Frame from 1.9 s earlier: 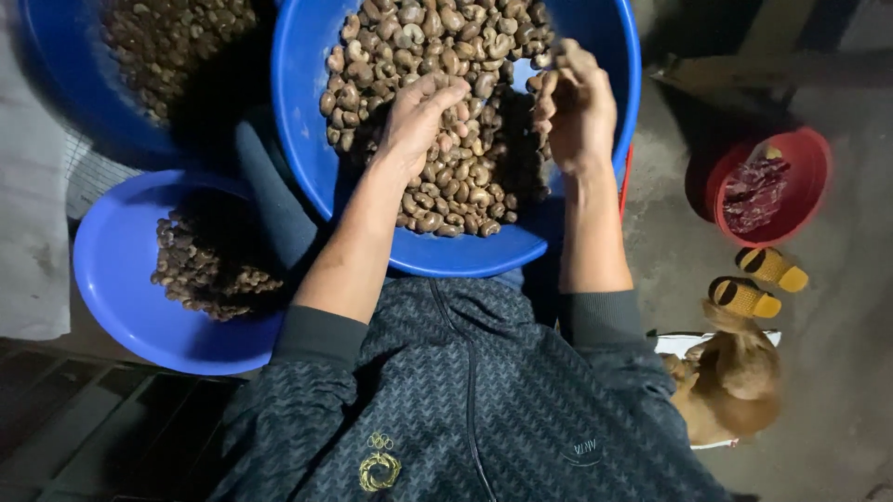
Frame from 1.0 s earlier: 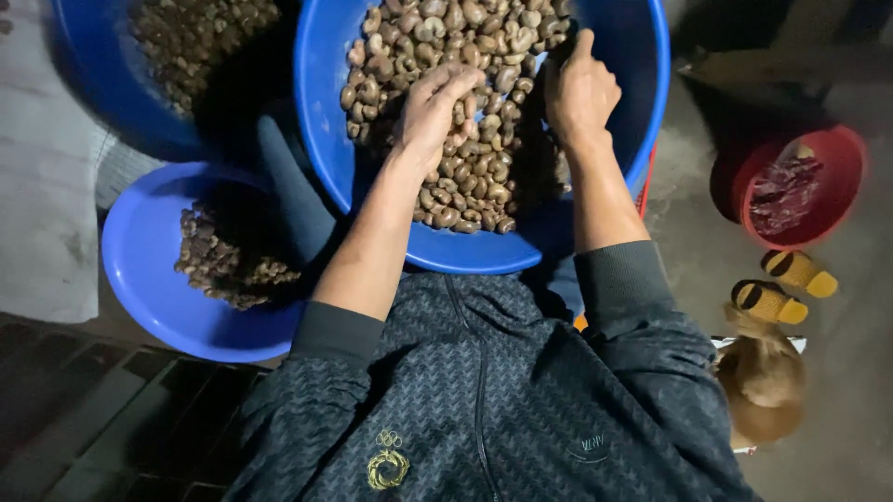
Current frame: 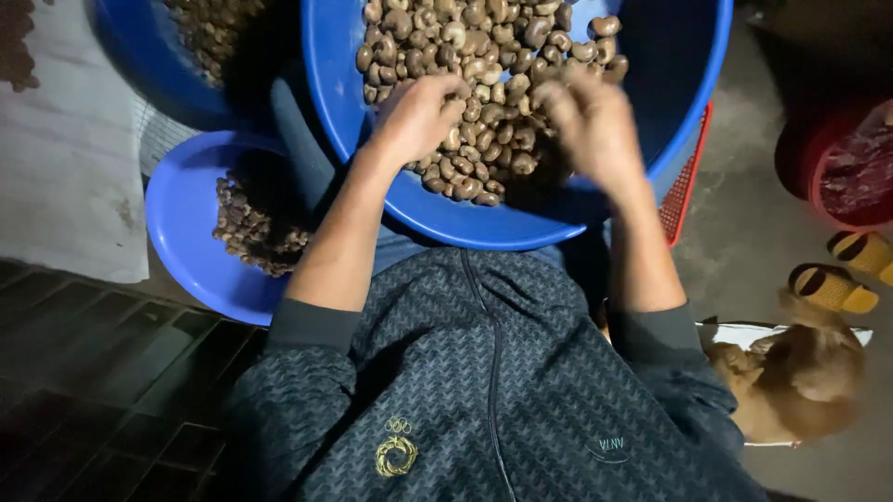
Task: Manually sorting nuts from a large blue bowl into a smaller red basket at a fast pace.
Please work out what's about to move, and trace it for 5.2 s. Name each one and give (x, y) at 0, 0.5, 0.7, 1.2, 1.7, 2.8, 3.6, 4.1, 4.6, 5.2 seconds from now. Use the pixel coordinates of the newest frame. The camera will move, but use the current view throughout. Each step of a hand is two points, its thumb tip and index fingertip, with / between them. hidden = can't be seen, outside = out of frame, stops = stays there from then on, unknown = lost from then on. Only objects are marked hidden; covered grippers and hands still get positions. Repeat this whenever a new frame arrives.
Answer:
handful of cashew nuts: hidden hidden hidden (686, 147) (685, 138) (674, 125) (670, 118) hidden hidden (741, 148)
left hand: (456, 103)/(465, 89) (448, 100)/(451, 79) (450, 109)/(453, 92) (543, 178)/(536, 144) (523, 82)/(527, 66) (488, 93)/(492, 80) (465, 170)/(469, 160) (463, 189)/(472, 148) (467, 182)/(476, 159) (489, 158)/(496, 158)
right hand: (550, 87)/(544, 79) (566, 91)/(568, 73) (599, 92)/(612, 49) (731, 104)/(709, 98) (724, 99)/(700, 95) (717, 81)/(690, 77) (710, 71)/(689, 67) (675, 79)/(665, 73) (526, 165)/(530, 170) (705, 125)/(714, 92)

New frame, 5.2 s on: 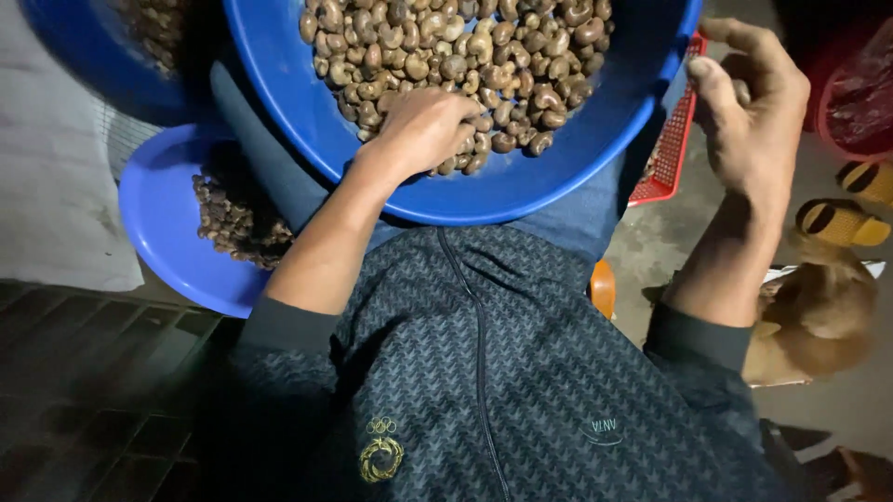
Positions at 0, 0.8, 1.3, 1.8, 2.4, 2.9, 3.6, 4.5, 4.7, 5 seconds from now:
handful of cashew nuts: (738, 92) (738, 121) (726, 119) hidden hidden (728, 82) (499, 121) (729, 132) (731, 156) (684, 180)
left hand: (467, 126)/(475, 125) (506, 127)/(518, 134) (518, 138)/(523, 127) (491, 65)/(497, 82) (499, 114)/(511, 103) (508, 89)/(515, 77) (475, 42)/(474, 36) (538, 91)/(543, 91) (562, 109)/(584, 87) (557, 112)/(578, 94)
right hand: (695, 67)/(705, 27) (711, 86)/(713, 68) (688, 89)/(693, 63) (542, 113)/(550, 106) (543, 108)/(551, 92) (790, 28)/(736, 18) (527, 70)/(489, 83) (791, 93)/(752, 88) (781, 132)/(756, 122) (720, 159)/(697, 158)

